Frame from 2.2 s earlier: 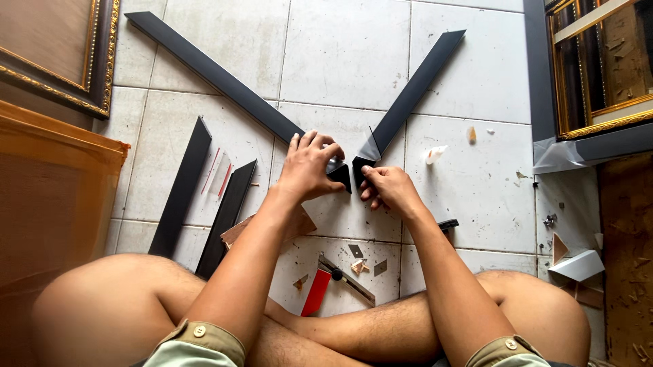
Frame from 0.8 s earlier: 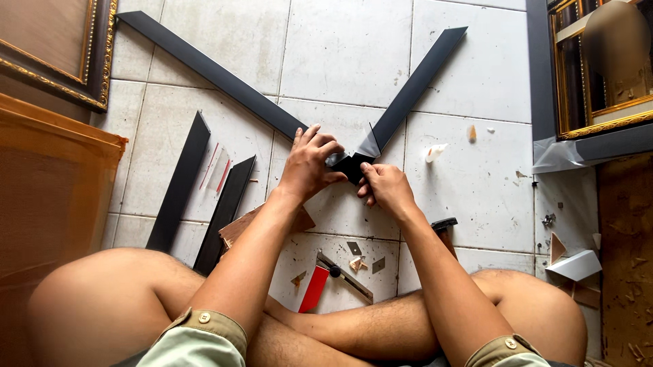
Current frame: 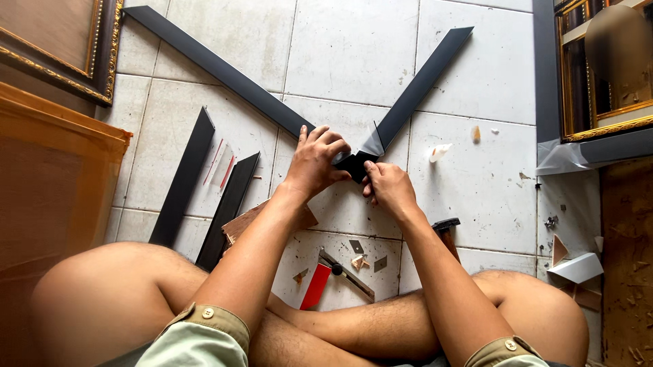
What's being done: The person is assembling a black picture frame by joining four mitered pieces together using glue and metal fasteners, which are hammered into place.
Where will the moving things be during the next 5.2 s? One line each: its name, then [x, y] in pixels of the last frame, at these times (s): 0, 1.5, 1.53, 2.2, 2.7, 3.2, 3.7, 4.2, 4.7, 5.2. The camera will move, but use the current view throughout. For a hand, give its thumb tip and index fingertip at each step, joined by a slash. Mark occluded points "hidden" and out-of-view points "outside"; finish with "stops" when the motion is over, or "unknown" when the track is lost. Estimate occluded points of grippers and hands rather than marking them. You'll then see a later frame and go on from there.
long black mitered frame piece with peeled film: [233, 82] [234, 82] [235, 82] [244, 89] [251, 93] [256, 99] stops
short black mitered frame piece with peeled film: [413, 95] [413, 96] [415, 96] [420, 96] [418, 100] [410, 107] stops
small white glue bottle: [438, 153] [438, 153] [438, 153] [402, 189] [391, 196] [384, 203] stops
left hand: [347, 179]/[347, 153] [346, 175]/[365, 174] stops
right hand: [367, 163]/[361, 182] [443, 170]/[449, 160] [439, 168]/[456, 152] [385, 193]/[391, 189] [391, 202]/[396, 195] [380, 207]/[386, 200] stops

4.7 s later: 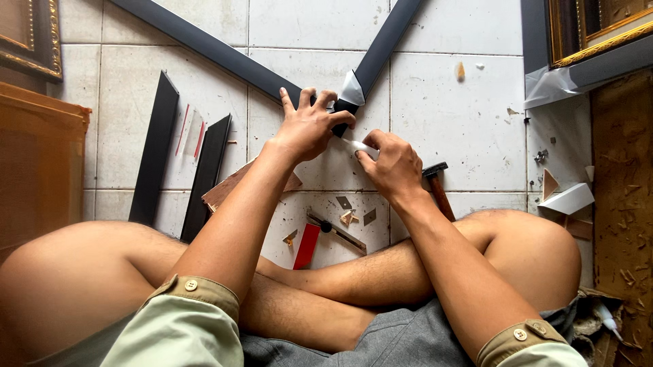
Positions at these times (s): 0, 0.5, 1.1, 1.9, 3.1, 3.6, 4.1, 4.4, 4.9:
long black mitered frame piece with peeled film: [214, 49] [213, 50] [212, 48] [204, 44] [201, 42] [197, 36] [194, 35] [196, 35] [198, 40]
short black mitered frame piece with peeled film: [383, 45] [382, 44] [382, 42] [385, 37] [387, 33] stops
small white glue bottle: [365, 150] [365, 150] [365, 150] [412, 122] stops
left hand: [329, 134]/[345, 126] [328, 134]/[346, 125] [329, 134]/[346, 125] [327, 131]/[345, 128] [325, 133]/[354, 99] [337, 138]/[337, 76] [317, 98]/[305, 100] [329, 99]/[312, 76] [334, 135]/[324, 101]
right hand: [361, 153]/[365, 147] [360, 153]/[363, 147] [361, 154]/[366, 149] [406, 135]/[425, 122] [350, 154]/[351, 144] [350, 153]/[349, 144] [354, 138]/[347, 152] [355, 138]/[347, 148] [367, 118]/[360, 118]

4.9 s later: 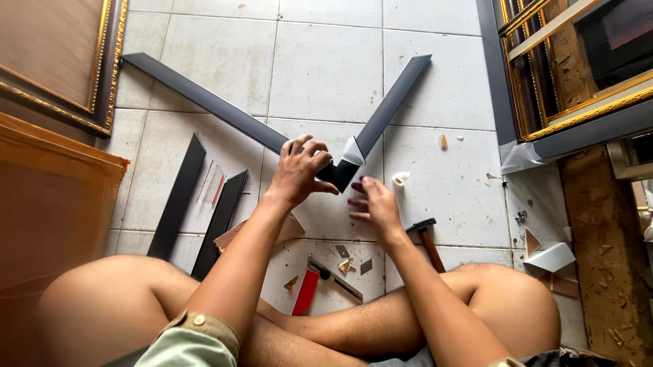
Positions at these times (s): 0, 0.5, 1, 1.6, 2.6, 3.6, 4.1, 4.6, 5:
long black mitered frame piece with peeled film: [231, 114] [227, 135] [269, 110] [261, 68] [289, 71] [290, 79] [291, 80] [309, 90] [307, 90]
short black mitered frame piece with peeled film: [385, 113] [386, 136] [429, 164] [410, 286] [378, 309] stops
small white glue bottle: [400, 180] [400, 180] [400, 180] [400, 180] [400, 180] [395, 188] [391, 177] [348, 221] [349, 220]
left hand: [336, 192]/[328, 163] [281, 171]/[247, 174] [305, 171]/[291, 152] [314, 168]/[286, 130] [321, 193]/[309, 152] [321, 195]/[307, 152] [324, 198]/[309, 153] [327, 201]/[316, 154] [326, 200]/[316, 154]
right hand: [365, 178]/[359, 178] [359, 172]/[358, 168] [356, 203]/[365, 190] [330, 233]/[344, 227] [346, 243]/[327, 232] [385, 197]/[381, 182] [382, 178]/[385, 179] [346, 228]/[348, 221] [343, 226]/[345, 219]

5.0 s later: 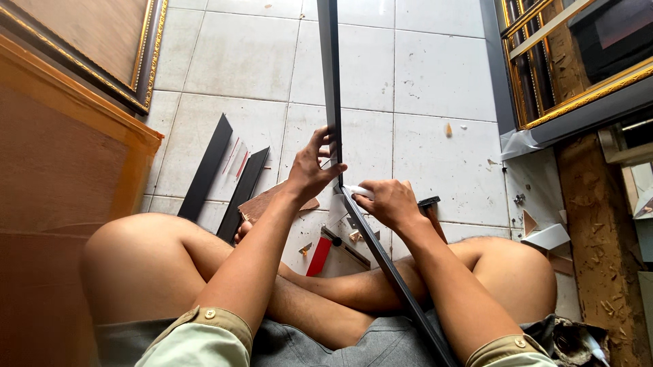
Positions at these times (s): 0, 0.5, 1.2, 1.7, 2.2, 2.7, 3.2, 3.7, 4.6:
long black mitered frame piece with peeled film: [331, 69] [331, 72] [332, 73] [332, 72] [330, 70] [328, 69] [309, 69] [311, 69] [320, 80]
short black mitered frame piece with peeled film: [388, 268] [389, 270] [389, 271] [391, 270] [390, 271] [389, 273] [410, 266] [399, 269] [381, 273]
small white glue bottle: [361, 192] [361, 192] [361, 191] [421, 159] [417, 169] stops
left hand: [343, 168]/[336, 127] [344, 168]/[336, 127] [344, 169]/[337, 128] [343, 169]/[336, 128] [343, 170]/[335, 130] [342, 171]/[334, 130] [333, 163]/[319, 126] [333, 163]/[318, 128] [332, 142]/[319, 118]
right hand: [356, 196]/[358, 192] [357, 195]/[357, 192] [357, 195]/[358, 192] [414, 161]/[419, 150] [434, 177]/[453, 168] [350, 241]/[356, 205] [349, 224]/[340, 203] [347, 221]/[339, 206] [345, 224]/[339, 215]

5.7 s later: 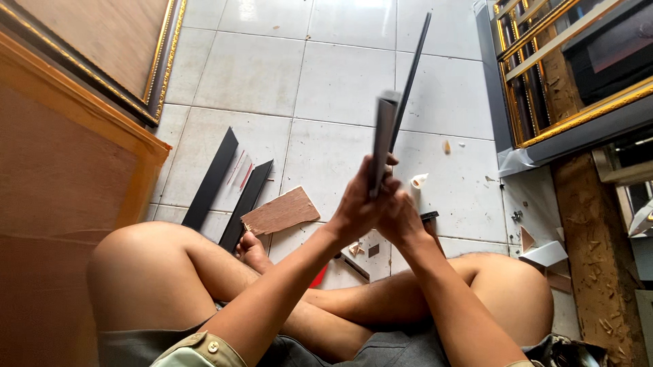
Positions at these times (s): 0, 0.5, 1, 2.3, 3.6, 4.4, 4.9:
long black mitered frame piece with peeled film: [382, 148] [294, 112] [253, 150] [253, 162] [251, 165] [238, 155] [305, 89]
short black mitered frame piece with peeled film: [408, 87] [402, 124] [387, 121] [381, 121] [374, 119] [363, 110] [356, 57]
small white glue bottle: [417, 182] [412, 179] [407, 177] [360, 212] [361, 215] [437, 185] [437, 187]
left hand: [395, 183]/[394, 163] [319, 133]/[334, 127] [255, 134]/[273, 143] [247, 146]/[267, 152] [244, 148]/[263, 152] [232, 142]/[253, 148] [370, 135]/[351, 107]
right hand: [372, 200]/[374, 207] [418, 168]/[417, 164] [398, 177]/[398, 179] [353, 215]/[355, 213] [356, 219]/[358, 218] [429, 187]/[437, 181] [345, 196]/[362, 166]

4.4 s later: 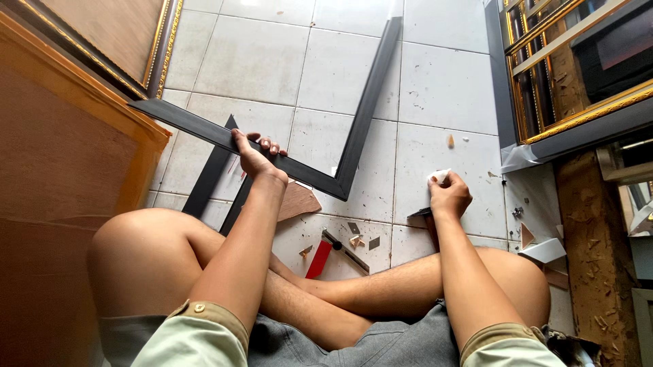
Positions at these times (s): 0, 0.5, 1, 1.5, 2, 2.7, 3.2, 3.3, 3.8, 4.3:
long black mitered frame piece with peeled film: [240, 143] [312, 75] [288, 82] [292, 74] [292, 68] stops
short black mitered frame piece with peeled film: [369, 99] [367, 42] [434, 102] [418, 105] [426, 101] stops
long black mitered frame piece: [238, 204] [238, 204] [238, 204] [238, 204] [251, 185] [248, 186] [280, 198] [268, 180] [264, 127] [460, 53]
small brown plywood piece: [291, 202] [291, 202] [291, 202] [291, 202] [291, 202] [291, 202] [300, 220] [298, 218] [299, 216] [300, 212]
left hand: [235, 128]/[256, 135] [378, 124]/[359, 94] [324, 109]/[294, 87] [306, 127]/[303, 113] [229, 193]/[236, 192] [260, 200]/[242, 185] [259, 72]/[246, 93] [270, 145]/[236, 151] [268, 146]/[254, 125] [355, 112]/[364, 71]
right hand: [432, 180]/[439, 174] [348, 186]/[366, 156] [385, 138]/[379, 155] [392, 133]/[387, 141] [354, 214]/[353, 228] [347, 197]/[343, 210] [337, 206]/[333, 215] [336, 206]/[332, 215] [331, 209]/[329, 217] [359, 195]/[350, 193]

